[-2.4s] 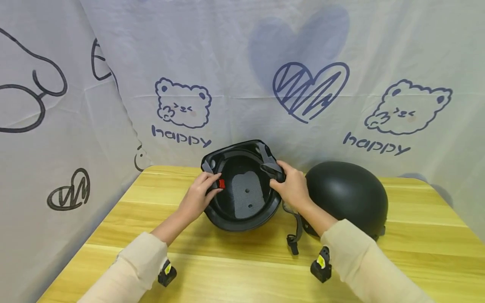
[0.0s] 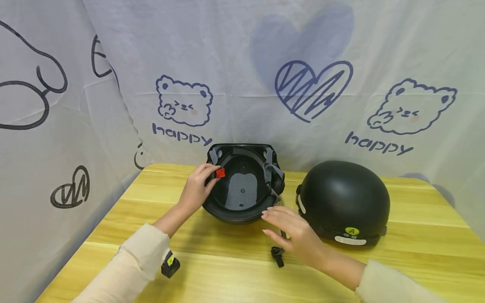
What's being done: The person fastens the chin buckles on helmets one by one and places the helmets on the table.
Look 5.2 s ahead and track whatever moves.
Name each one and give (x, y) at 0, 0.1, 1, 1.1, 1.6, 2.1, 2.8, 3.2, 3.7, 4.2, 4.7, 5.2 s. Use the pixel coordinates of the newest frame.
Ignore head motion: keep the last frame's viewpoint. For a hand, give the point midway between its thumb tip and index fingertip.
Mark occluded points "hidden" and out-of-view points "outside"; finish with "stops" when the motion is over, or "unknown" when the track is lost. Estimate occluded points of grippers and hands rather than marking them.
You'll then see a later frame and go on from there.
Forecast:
right hand: (261, 221) (260, 233) (273, 244) (273, 244) (269, 245) (267, 245) (260, 228) (254, 209) (250, 197) (243, 196) (242, 189) (239, 182)

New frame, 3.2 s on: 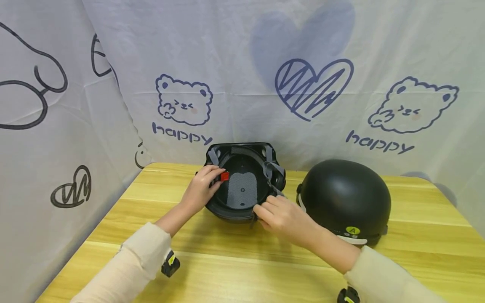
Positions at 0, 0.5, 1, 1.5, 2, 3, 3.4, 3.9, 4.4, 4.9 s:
right hand: (254, 208) (250, 197) (243, 195) (242, 188) (239, 181) (237, 168) (236, 167) (235, 166) (236, 172) (238, 178)

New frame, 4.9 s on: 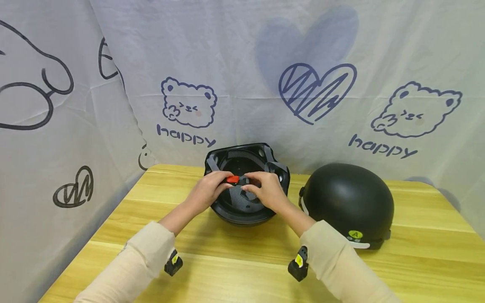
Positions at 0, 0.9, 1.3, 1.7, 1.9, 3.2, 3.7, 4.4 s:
left hand: (232, 180) (236, 182) (236, 183) (236, 185) (237, 185) (236, 187) stops
right hand: (241, 180) (245, 185) (246, 187) (246, 188) (246, 188) (244, 189) (243, 191) (241, 192)

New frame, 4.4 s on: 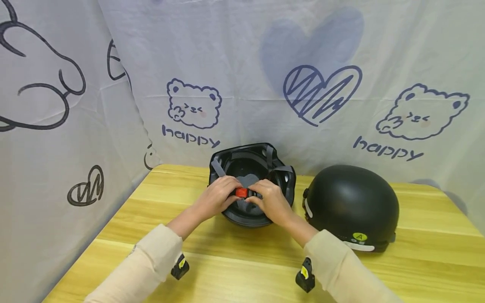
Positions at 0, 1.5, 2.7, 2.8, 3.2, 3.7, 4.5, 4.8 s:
black helmet with red chin buckle: (251, 183) (251, 184) (249, 185) (249, 185) (249, 188) (251, 192) stops
left hand: (240, 191) (235, 168) (224, 147) (222, 147) (224, 154) (225, 152) stops
right hand: (245, 193) (276, 159) (275, 154) (274, 153) (272, 154) (276, 152) stops

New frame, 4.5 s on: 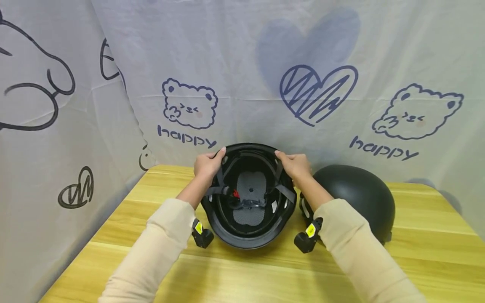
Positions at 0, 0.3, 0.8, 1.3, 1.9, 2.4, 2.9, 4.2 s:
black helmet with red chin buckle: (249, 195) (249, 194) (249, 189) (250, 182) (252, 175) stops
right hand: (276, 154) (277, 153) (276, 151) (278, 147) (280, 149) (280, 150) (283, 160) (287, 158)

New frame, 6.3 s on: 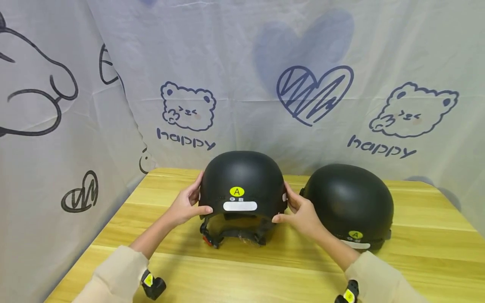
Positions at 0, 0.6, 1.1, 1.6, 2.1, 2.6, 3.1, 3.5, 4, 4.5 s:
black helmet with red chin buckle: (242, 188) (240, 200) (236, 207) (235, 211) (234, 212) (234, 208) (232, 202) (231, 199) (230, 198) hidden
left hand: (209, 185) (207, 196) (204, 209) (204, 211) unknown
right hand: (275, 195) (272, 208) (267, 219) (266, 221) (265, 222) (263, 219) (260, 212) (259, 209) unknown

